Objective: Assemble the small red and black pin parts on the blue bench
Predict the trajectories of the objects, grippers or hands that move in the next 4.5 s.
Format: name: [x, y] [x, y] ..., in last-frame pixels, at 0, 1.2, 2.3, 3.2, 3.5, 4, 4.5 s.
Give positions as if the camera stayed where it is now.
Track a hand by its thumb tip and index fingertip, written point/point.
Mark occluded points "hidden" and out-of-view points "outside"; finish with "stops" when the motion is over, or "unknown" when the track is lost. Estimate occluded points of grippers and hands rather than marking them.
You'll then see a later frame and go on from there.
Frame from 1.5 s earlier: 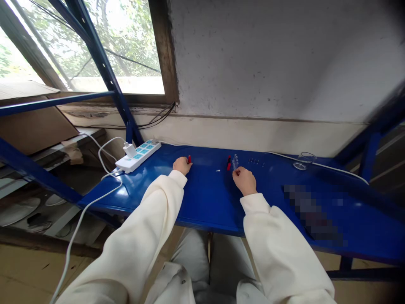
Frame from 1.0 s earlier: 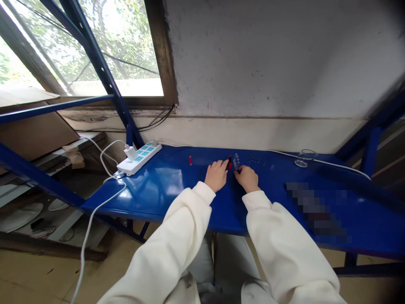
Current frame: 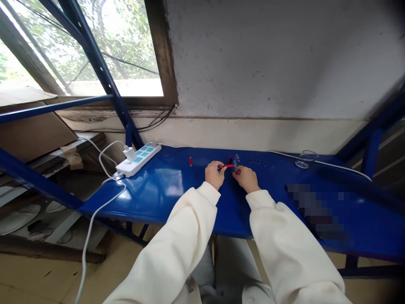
red pin part: [227, 166] [229, 172] [195, 159] stops
left hand: [224, 167]/[223, 167] [225, 169]/[226, 169] [195, 158]/[195, 157] [194, 158]/[193, 157] [199, 155]/[198, 152] [229, 171]/[234, 160] [228, 165]/[230, 165]
right hand: [235, 173]/[236, 174] [226, 174]/[228, 176] [225, 173]/[224, 175] [225, 173]/[224, 175] [234, 171]/[234, 174] [237, 170]/[239, 171] [237, 169]/[238, 170]

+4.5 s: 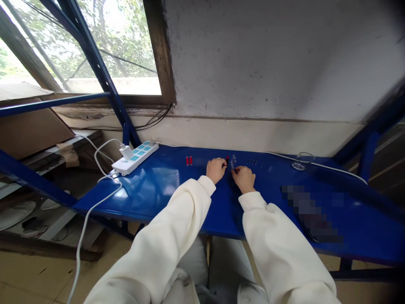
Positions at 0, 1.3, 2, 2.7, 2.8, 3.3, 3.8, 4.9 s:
black pin part: [225, 165] [213, 167] [215, 168] [220, 170] [220, 170] [220, 169] [221, 170] [196, 158]
left hand: [225, 166]/[227, 165] [216, 166]/[216, 166] [216, 168]/[222, 160] [217, 173]/[224, 164] [217, 173]/[225, 164] [217, 173]/[224, 165] [221, 171]/[222, 169] [196, 155]/[197, 155]
right hand: [234, 170]/[235, 171] [225, 174]/[226, 176] [226, 174]/[227, 175] [225, 173]/[227, 175] [225, 173]/[227, 175] [226, 173]/[228, 175] [226, 174]/[225, 174] [222, 172]/[222, 173]

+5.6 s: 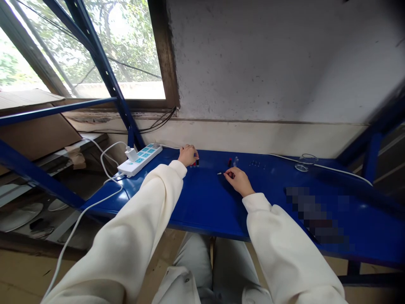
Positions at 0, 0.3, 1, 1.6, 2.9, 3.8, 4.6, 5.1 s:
black pin part: [228, 164] [228, 164] [228, 164] [228, 164] [217, 166] [213, 166] [214, 166] [217, 166]
left hand: [198, 158]/[197, 158] [198, 158]/[198, 158] [197, 158]/[198, 158] [206, 149]/[209, 146] [221, 166]/[221, 165] [216, 166]/[214, 166] stops
right hand: [226, 174]/[226, 175] [226, 174]/[226, 175] [226, 174]/[226, 175] [232, 173]/[231, 173] [229, 172]/[232, 167] [235, 166]/[232, 165] stops

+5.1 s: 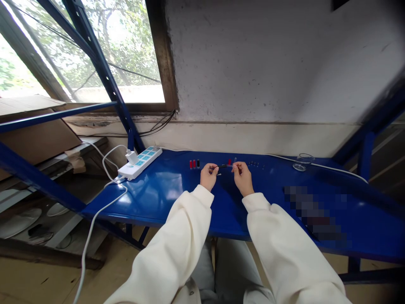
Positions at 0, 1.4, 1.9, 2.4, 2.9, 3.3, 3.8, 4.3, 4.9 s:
black pin part: [216, 167] [220, 169] [221, 170] [223, 168] [207, 159] [203, 162] stops
clear plastic tube: [228, 165] [227, 168] [226, 170] [227, 168] [207, 164] [203, 166] stops
left hand: [217, 168]/[217, 167] [222, 169]/[220, 168] [223, 172]/[222, 170] [225, 169]/[225, 167] [205, 157]/[208, 156] [200, 161]/[203, 162] [199, 160]/[203, 160] [217, 160]/[219, 154] [228, 164]/[230, 162]
right hand: [235, 166]/[233, 166] [231, 169]/[228, 167] [232, 172]/[228, 167] [232, 174]/[227, 167] [230, 174]/[227, 167] [230, 174]/[227, 167] [231, 173]/[228, 167] [237, 175]/[236, 170] [234, 175]/[234, 169]

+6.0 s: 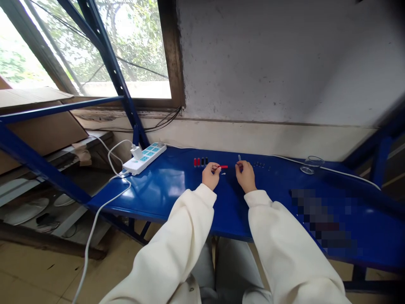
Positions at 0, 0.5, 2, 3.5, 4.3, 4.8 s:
red pin part: [223, 167] [222, 166] [213, 161] stops
clear plastic tube: [240, 159] [231, 164] [213, 165] stops
left hand: [220, 168]/[220, 167] [220, 167]/[218, 166] [213, 159]/[213, 159] [210, 165]/[212, 169] [207, 164]/[209, 167] [201, 163]/[204, 166]
right hand: [237, 165]/[237, 163] [238, 164]/[236, 163] [233, 167]/[228, 168] [234, 169]/[231, 170] [231, 170]/[229, 171] [215, 168]/[217, 167]

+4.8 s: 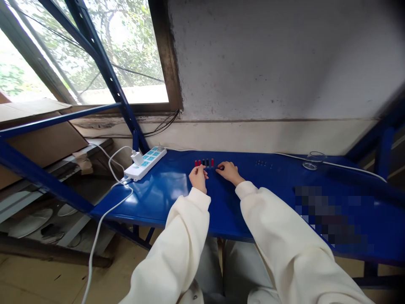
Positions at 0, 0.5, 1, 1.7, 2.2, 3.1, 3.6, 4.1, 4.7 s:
red pin part: [213, 162] [213, 162] [225, 170] [222, 168] [224, 169] [219, 175] [220, 174] [234, 164] [238, 160]
left hand: [202, 165]/[205, 168] [204, 164]/[207, 167] [224, 171]/[222, 166] [220, 169]/[218, 167] [221, 168]/[220, 168] [219, 166]/[219, 170] [219, 168]/[220, 169] [221, 171]/[222, 170] [225, 174]/[226, 175]
right hand: [217, 169]/[218, 168] [212, 167]/[215, 166] [226, 170]/[227, 170] [229, 168]/[227, 167] [231, 164]/[229, 175] [220, 176]/[220, 176] [219, 177]/[220, 179] [232, 166]/[233, 167] [236, 164]/[239, 165]

